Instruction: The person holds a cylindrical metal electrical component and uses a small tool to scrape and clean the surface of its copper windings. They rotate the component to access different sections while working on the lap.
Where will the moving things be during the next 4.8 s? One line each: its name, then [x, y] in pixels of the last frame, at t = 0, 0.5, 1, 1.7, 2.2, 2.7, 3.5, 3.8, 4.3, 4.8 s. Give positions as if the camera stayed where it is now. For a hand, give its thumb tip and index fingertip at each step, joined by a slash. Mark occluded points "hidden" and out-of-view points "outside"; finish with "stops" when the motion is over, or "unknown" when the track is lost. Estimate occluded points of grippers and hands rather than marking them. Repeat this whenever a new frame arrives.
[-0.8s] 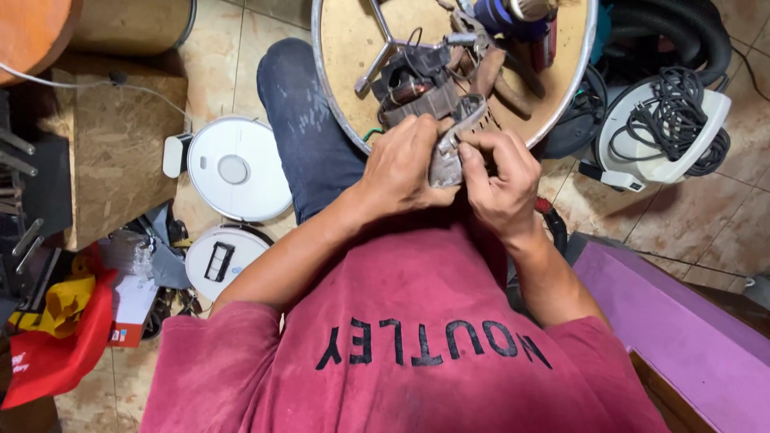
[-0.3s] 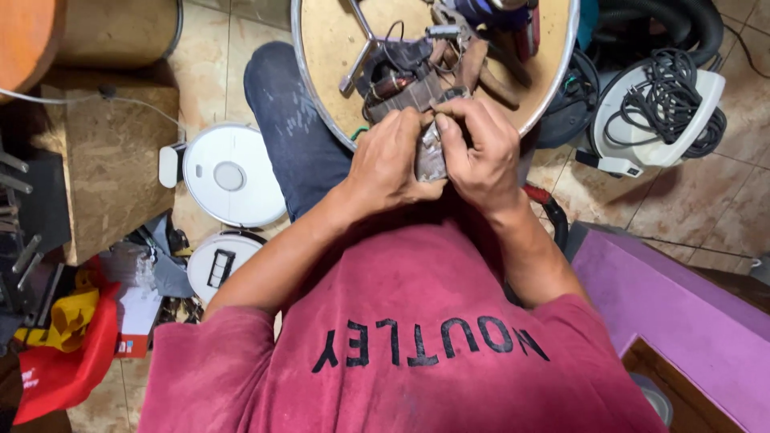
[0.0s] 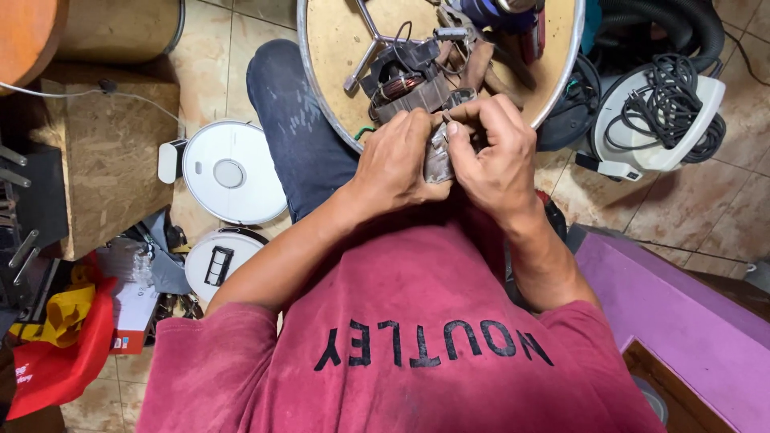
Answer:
small thin scraping tool: [446, 117] [447, 134] [446, 120] [447, 134] [444, 117] [442, 118] [449, 136] [448, 136] [434, 107] [449, 151]
right hand: [454, 121]/[452, 118] [454, 134]/[457, 134] [454, 124]/[454, 126] [456, 138]/[453, 137] [454, 119]/[448, 117] [449, 119]/[446, 121] [455, 137]/[453, 136] [454, 137]/[452, 136] [442, 107]/[439, 106] [457, 153]/[455, 150]

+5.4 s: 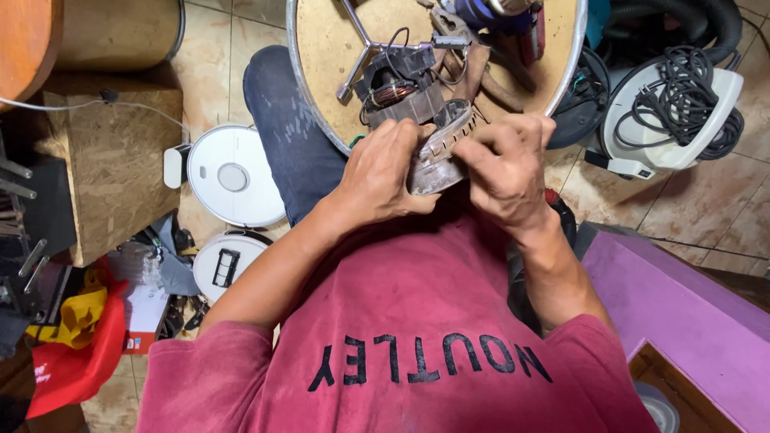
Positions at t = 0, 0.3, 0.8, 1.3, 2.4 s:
small thin scraping tool: [442, 150] [443, 143] [445, 130] [440, 112] [440, 121]
right hand: [465, 150]/[448, 147] [432, 167]/[428, 167] [452, 136]/[449, 130] [446, 121]/[445, 106] [447, 127]/[444, 118]

